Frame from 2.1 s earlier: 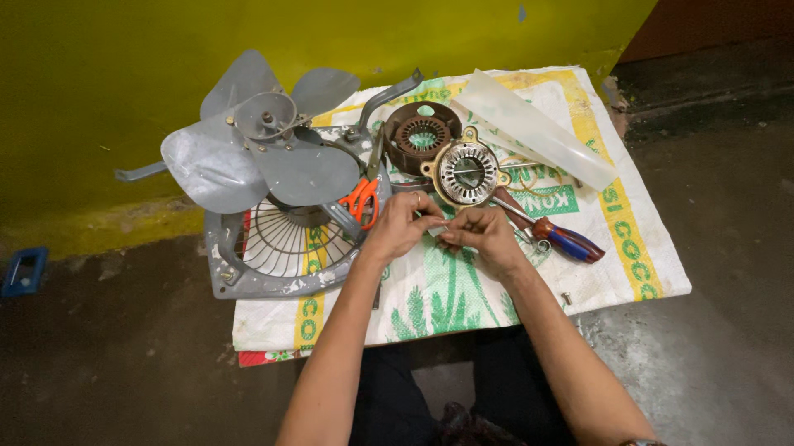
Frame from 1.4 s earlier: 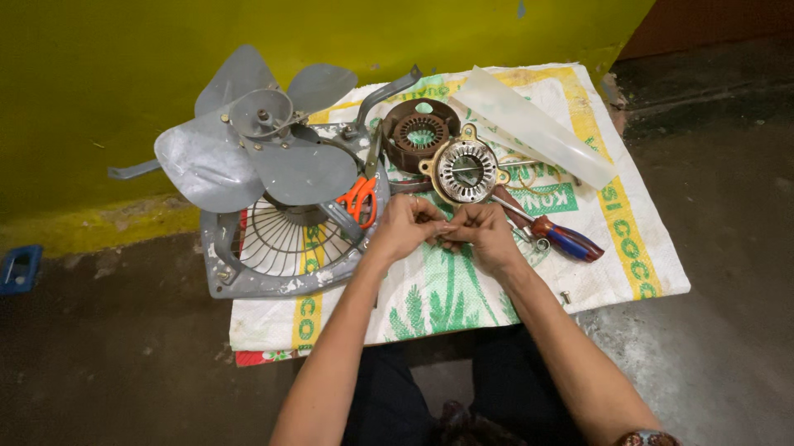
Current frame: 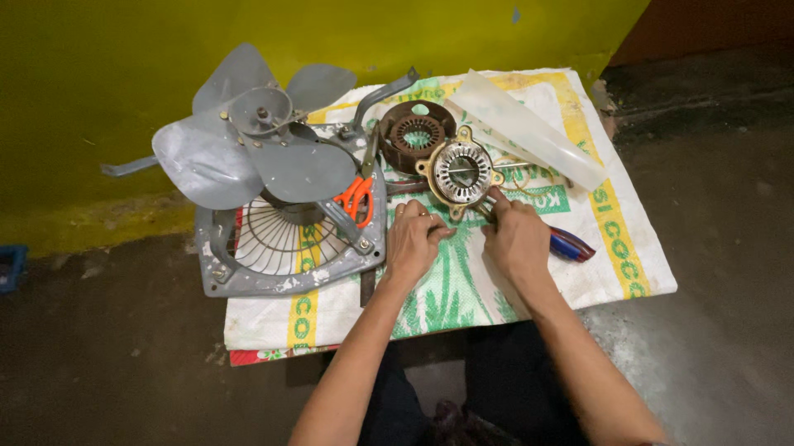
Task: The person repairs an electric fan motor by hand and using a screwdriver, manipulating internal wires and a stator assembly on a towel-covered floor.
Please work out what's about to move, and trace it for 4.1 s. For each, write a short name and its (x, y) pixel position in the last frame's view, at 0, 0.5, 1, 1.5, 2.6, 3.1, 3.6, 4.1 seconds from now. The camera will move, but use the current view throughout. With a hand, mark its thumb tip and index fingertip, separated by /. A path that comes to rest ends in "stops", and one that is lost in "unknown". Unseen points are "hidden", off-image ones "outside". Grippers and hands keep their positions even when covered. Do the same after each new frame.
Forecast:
small knife with brown handle: hidden (498, 215) (533, 212) (475, 171) (489, 214) (488, 216) (490, 219) (486, 224)
left hand: (449, 231)/(443, 229) (432, 233)/(431, 226) (435, 261)/(441, 233) (435, 259)/(438, 237) stops
right hand: (486, 231)/(494, 193) (501, 230)/(513, 231) (572, 211)/(565, 206) (479, 198)/(471, 196) (452, 224)/(465, 218) (451, 225)/(464, 220) (452, 221)/(465, 217) (450, 230)/(461, 225)

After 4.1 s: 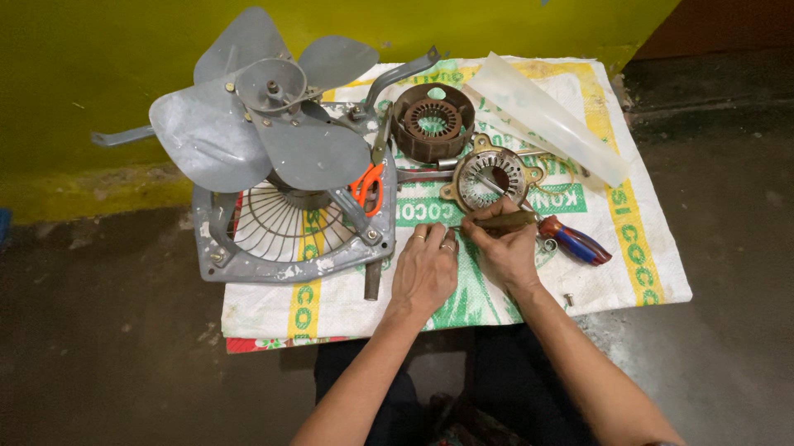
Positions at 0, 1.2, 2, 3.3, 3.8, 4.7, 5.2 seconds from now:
small knife with brown handle: (502, 221) (503, 221) (486, 234) (494, 232) stops
left hand: (449, 249)/(448, 233) (452, 248)/(449, 236) (450, 254)/(449, 242) (451, 253)/(448, 235) (450, 254)/(448, 238) (446, 232)/(440, 199) (450, 230)/(444, 199)
right hand: (465, 224)/(476, 220) (464, 223)/(476, 220) (458, 234)/(460, 227) (461, 229)/(470, 225) stops

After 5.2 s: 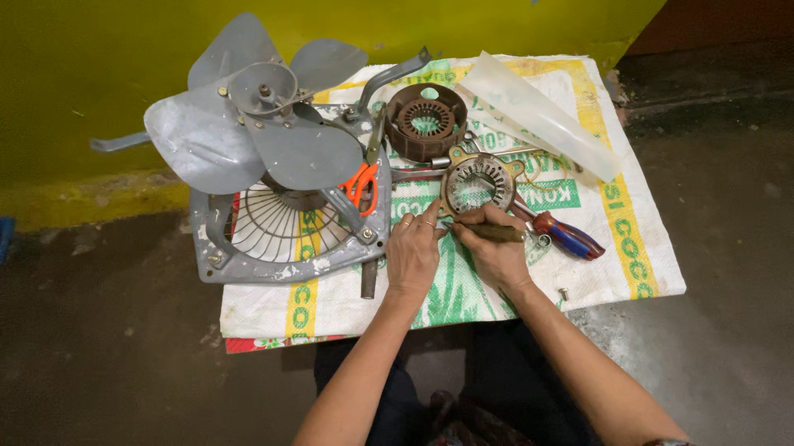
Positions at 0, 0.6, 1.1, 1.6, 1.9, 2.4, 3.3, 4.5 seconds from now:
small knife with brown handle: (490, 230) (484, 242) (477, 248) (479, 247) (487, 242) (486, 241) (477, 246) (485, 240)
left hand: (442, 229)/(435, 198) (425, 246)/(420, 188) (428, 239)/(405, 188) (426, 240)/(404, 191) (426, 238)/(404, 191) (427, 237)/(405, 190) (427, 239)/(406, 192) (427, 238)/(413, 194)

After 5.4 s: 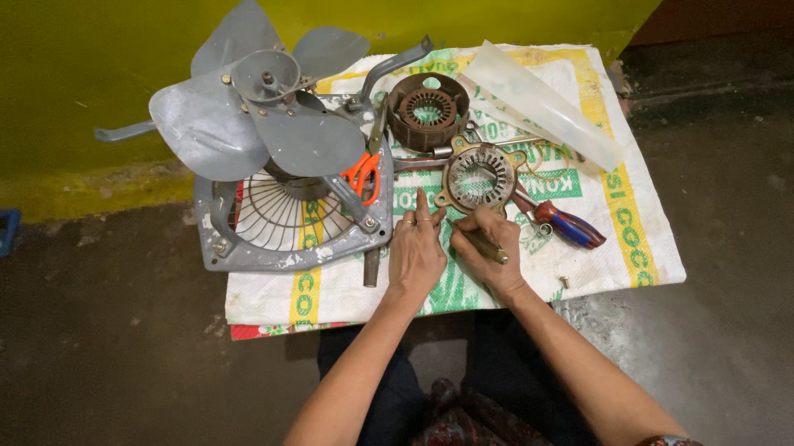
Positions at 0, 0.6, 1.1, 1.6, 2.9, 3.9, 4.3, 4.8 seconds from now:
small white insulation strip: hidden hidden (453, 217) hidden hidden (468, 176) (453, 182) hidden
stator in brass-colored housing with white slot liners: (479, 177) (479, 177) (479, 177) (486, 184) (462, 192) (428, 171) (420, 176) (421, 174)
small knife with brown handle: (481, 244) (528, 208) (542, 183) (542, 183) (542, 183) hidden hidden hidden
left hand: (429, 235)/(414, 187) (436, 229)/(442, 209) (449, 213)/(450, 205) (473, 163)/(462, 158) (493, 176)/(477, 158) (458, 172)/(449, 114) (450, 177)/(443, 159) (456, 174)/(443, 160)
right hand: (455, 233)/(463, 228) (489, 224)/(493, 229) (459, 243)/(478, 213) (500, 203)/(502, 200) (491, 195)/(497, 198) (471, 183)/(473, 174) (461, 191)/(460, 182) (457, 196)/(460, 194)

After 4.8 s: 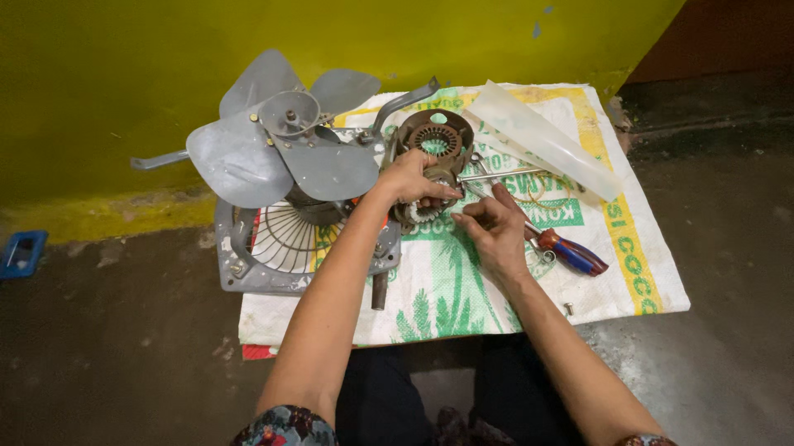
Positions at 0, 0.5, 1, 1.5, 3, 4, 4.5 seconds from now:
left hand: (459, 198)/(446, 185) (455, 197)/(441, 173) (457, 177)/(461, 142) (456, 202)/(454, 192) (456, 209)/(453, 196) stops
right hand: (460, 219)/(463, 217) (449, 227)/(462, 229) (463, 217)/(468, 197) (457, 213)/(460, 200) (460, 211)/(462, 210) (457, 217)/(459, 209) (458, 214)/(465, 215)

